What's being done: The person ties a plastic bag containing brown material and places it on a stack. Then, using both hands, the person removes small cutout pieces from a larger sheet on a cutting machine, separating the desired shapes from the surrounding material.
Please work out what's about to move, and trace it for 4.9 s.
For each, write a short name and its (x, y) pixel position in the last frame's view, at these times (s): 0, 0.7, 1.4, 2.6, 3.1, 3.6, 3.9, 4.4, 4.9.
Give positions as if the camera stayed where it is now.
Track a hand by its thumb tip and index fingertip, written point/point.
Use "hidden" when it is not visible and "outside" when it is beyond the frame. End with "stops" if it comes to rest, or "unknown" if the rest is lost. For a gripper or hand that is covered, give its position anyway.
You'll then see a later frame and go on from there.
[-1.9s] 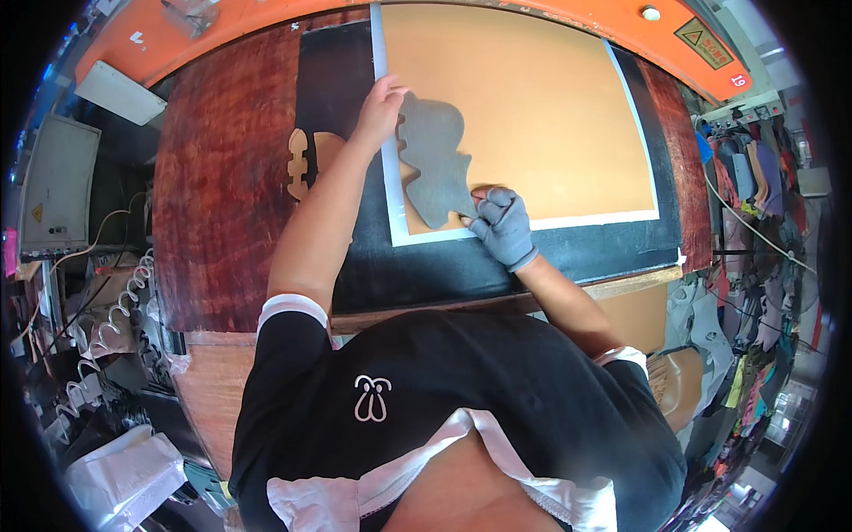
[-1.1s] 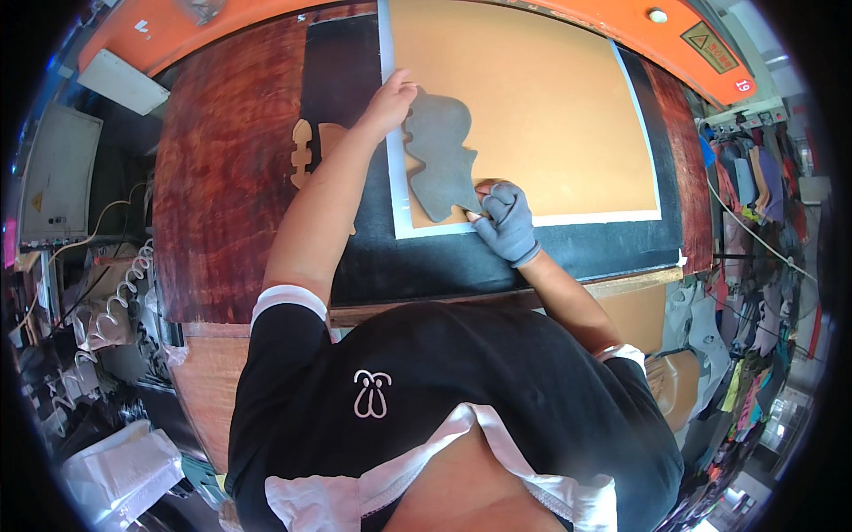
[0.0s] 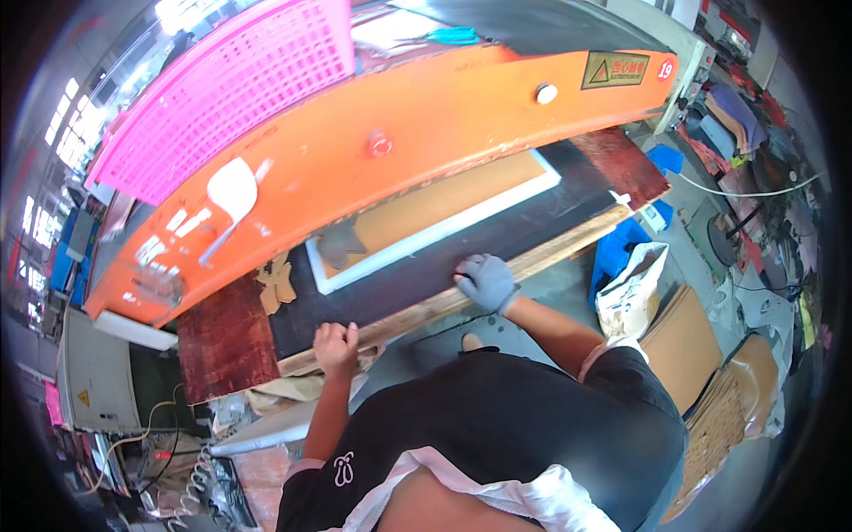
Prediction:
gray metal cutting die: (341, 243) hidden hidden (434, 352) (449, 362) (450, 370) (442, 357) (442, 357) hidden
sliding wooden table with black mat: (419, 233) (404, 264) (406, 257) (437, 368) (437, 368) (437, 368) (435, 379) (424, 279) (426, 244)
left hand: (355, 328)/(347, 337) (328, 303)/(325, 310) (344, 315)/(339, 323) (417, 455)/(404, 437) (415, 455)/(403, 437) (415, 457)/(402, 439) (419, 483)/(416, 474) (375, 382)/(368, 388) (338, 291)/(334, 300)
right hand: (458, 278)/(463, 275) (490, 235)/(494, 231) (491, 250)/(495, 249) (458, 397)/(462, 362) (461, 407)/(477, 369) (464, 409)/(476, 376) (516, 435)/(528, 416) (463, 344)/(471, 340) (550, 137)/(545, 144)

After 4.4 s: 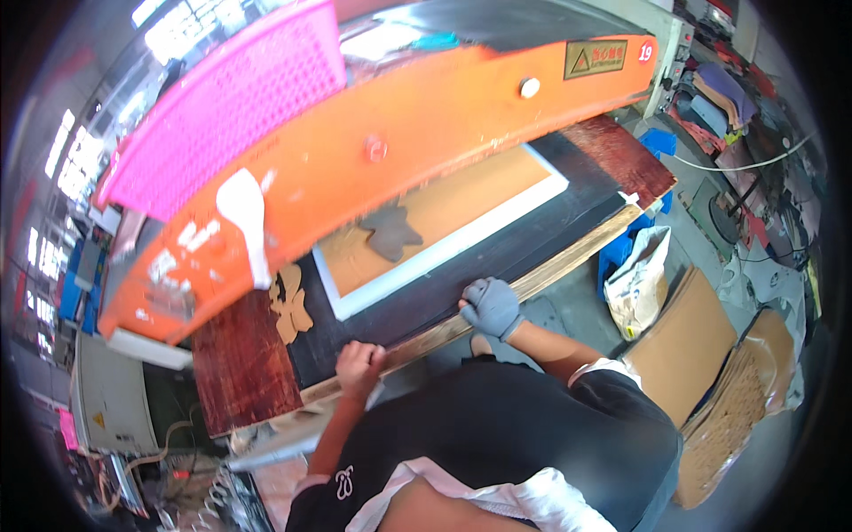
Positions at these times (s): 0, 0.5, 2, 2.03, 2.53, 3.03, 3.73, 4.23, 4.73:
gray metal cutting die: (389, 229) hidden (408, 275) (411, 280) (465, 274) (471, 288) (430, 229) stops
sliding wooden table with black mat: (419, 239) (421, 214) (393, 407) (408, 432) (408, 432) (408, 432) (434, 310) (429, 193) (423, 170)
left hand: (379, 349)/(373, 355) (342, 268)/(339, 276) (430, 408)/(419, 394) (433, 403)/(419, 387) (453, 396)/(434, 371) (451, 395)/(434, 371) (417, 337)/(401, 313) (412, 272)/(399, 277) (384, 249)/(378, 255)
right hand: (463, 305)/(471, 300) (528, 108)/(524, 115) (423, 316)/(437, 270) (424, 321)/(438, 276) (484, 307)/(495, 276) (486, 321)/(503, 280) (509, 347)/(513, 331) (519, 142)/(513, 155) (465, 202)/(474, 202)

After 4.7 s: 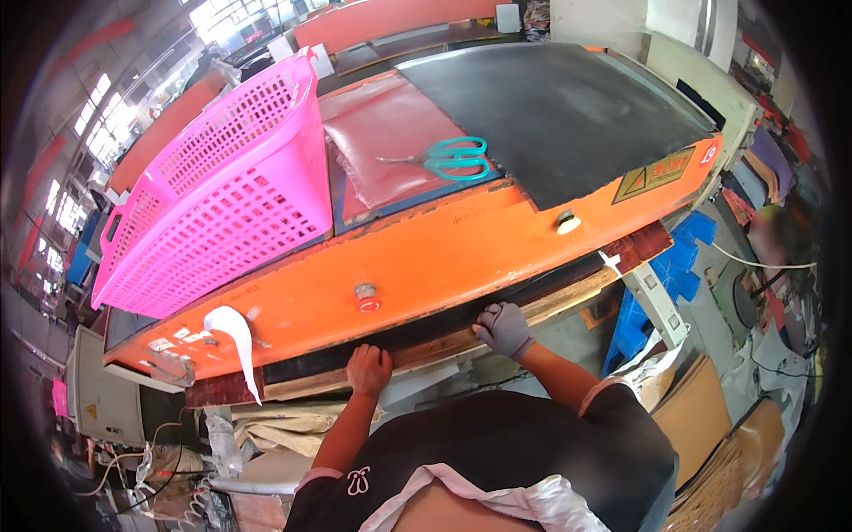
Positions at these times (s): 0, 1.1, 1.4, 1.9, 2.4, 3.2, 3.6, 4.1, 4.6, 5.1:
gray metal cutting die: (417, 430) (417, 430) (434, 437) (471, 448) (503, 444) (489, 417) stops
sliding wooden table with black mat: (426, 335) (407, 436) (433, 477) (433, 477) (433, 477) (433, 477) (445, 430) (440, 334) (459, 320) (468, 324)
left hand: (385, 352)/(378, 358) (437, 468)/(424, 472) (446, 497)/(438, 493) (460, 473)/(447, 450) (457, 470)/(444, 449) (457, 470)/(448, 454) (436, 424)/(429, 411) (426, 368)/(413, 371) (400, 343)/(391, 351) (399, 344)/(388, 352)
right hand: (477, 324)/(486, 324) (507, 422)/(519, 406) (451, 420)/(473, 387) (501, 411)/(503, 389) (509, 415)/(531, 385) (554, 472)/(564, 463) (520, 453)/(526, 453) (551, 246)/(545, 254) (485, 319)/(494, 318) (487, 324)/(495, 321)

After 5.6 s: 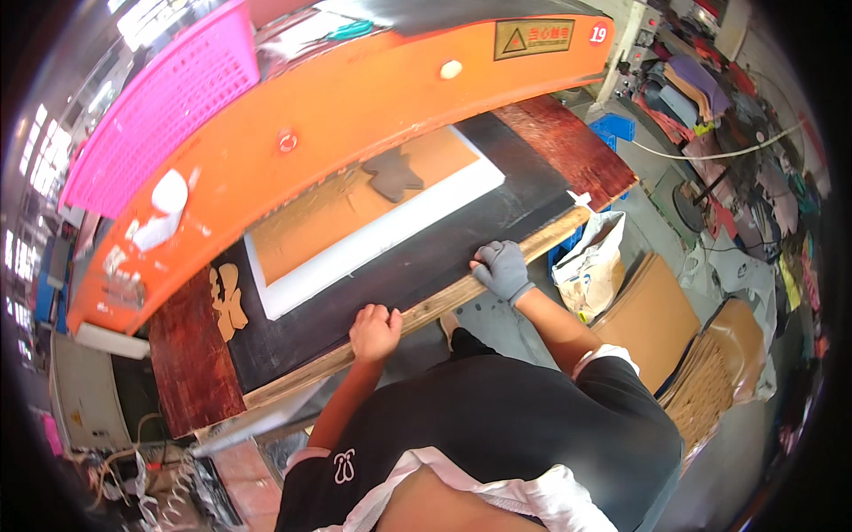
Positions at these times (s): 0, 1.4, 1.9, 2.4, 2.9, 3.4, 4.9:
gray metal cutting die: (390, 173) (465, 200) (467, 201) (471, 203) (459, 186) (459, 186) hidden
sliding wooden table with black mat: (379, 233) (400, 276) (400, 276) (400, 276) (402, 260) (378, 196) (368, 215)
right hand: (472, 263)/(480, 256) (473, 246)/(486, 208) (475, 244)/(492, 209) (497, 242)/(521, 209) (512, 306)/(518, 302) (444, 217)/(449, 216) (444, 222)/(453, 221)

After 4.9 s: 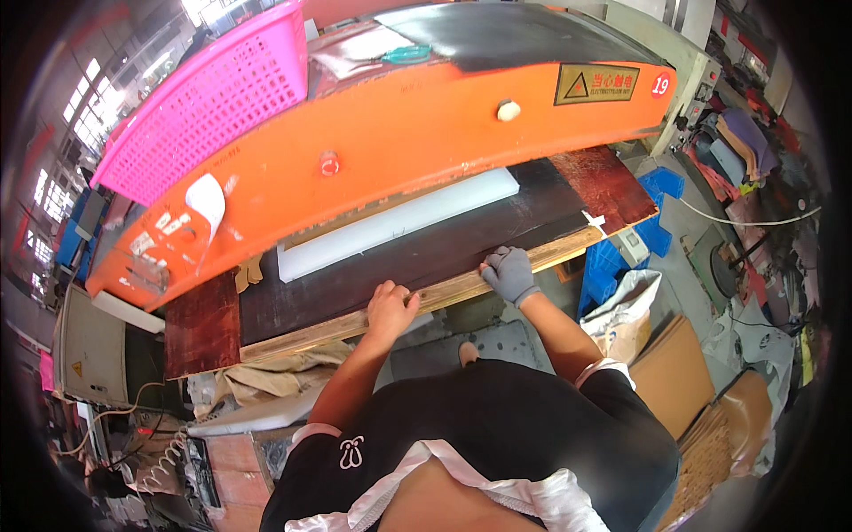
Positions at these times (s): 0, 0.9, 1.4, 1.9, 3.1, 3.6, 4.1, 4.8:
gray metal cutting die: hidden (523, 287) (612, 297) (634, 325) stops
sliding wooden table with black mat: (406, 239) (410, 311) stops
large tan sheet: (379, 207) (379, 207) (425, 312) (416, 313) (413, 329) (416, 319) (413, 334) (413, 334)
bunch of tan cutout pieces: hidden hidden hidden hidden (361, 409) (350, 394) (399, 384) (396, 395)
left hand: (415, 297)/(406, 297) (437, 376)/(420, 345) (440, 400)/(421, 371) (369, 408)/(346, 391) (341, 424)/(349, 412) (351, 420)/(360, 409) (351, 431)/(332, 414) (383, 439)/(383, 429)
right hand: (481, 269)/(490, 269) (515, 326)/(539, 291) (608, 312)/(612, 297) (561, 338)/(576, 312) (365, 431)/(368, 406) (355, 401)/(363, 401) (406, 362)/(399, 371) (407, 394)/(413, 392)

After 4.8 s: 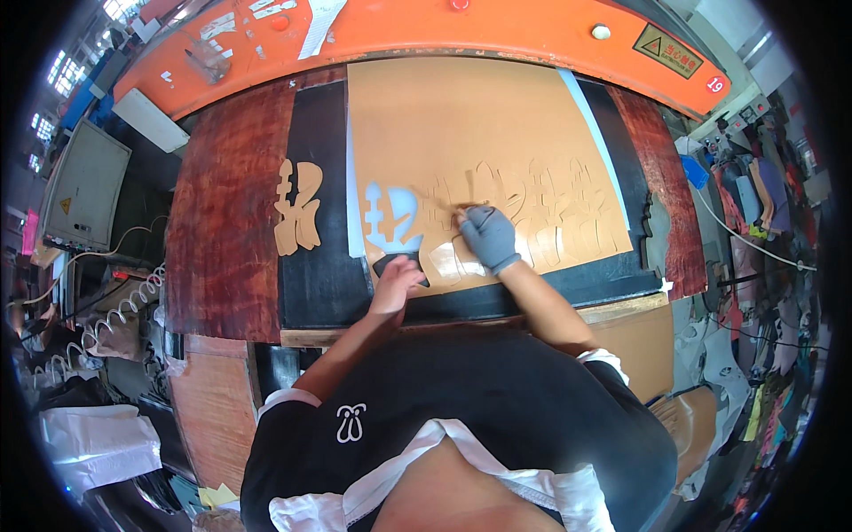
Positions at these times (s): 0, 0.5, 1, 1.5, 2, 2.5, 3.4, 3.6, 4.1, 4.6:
bunch of tan cutout pieces: (450, 213) (438, 206) (446, 198) (473, 197) (616, 185) (496, 199) (491, 191) (493, 196) (524, 196) (615, 198)
left hand: (414, 266)/(415, 258) (439, 215)/(447, 215) (435, 209)/(449, 209) (433, 224)/(423, 195) (438, 235)/(438, 206) (489, 203)/(487, 208) (481, 190)/(490, 199) (485, 198)/(490, 201) (464, 203)/(462, 179) (492, 219)/(490, 189)
right hand: (463, 213)/(467, 215) (448, 219)/(452, 214) (447, 210)/(450, 215) (485, 200)/(474, 209) (620, 197)/(609, 200) (508, 205)/(510, 206) (498, 210)/(500, 206) (497, 210)/(499, 202) (541, 196)/(531, 201) (616, 200)/(613, 195)

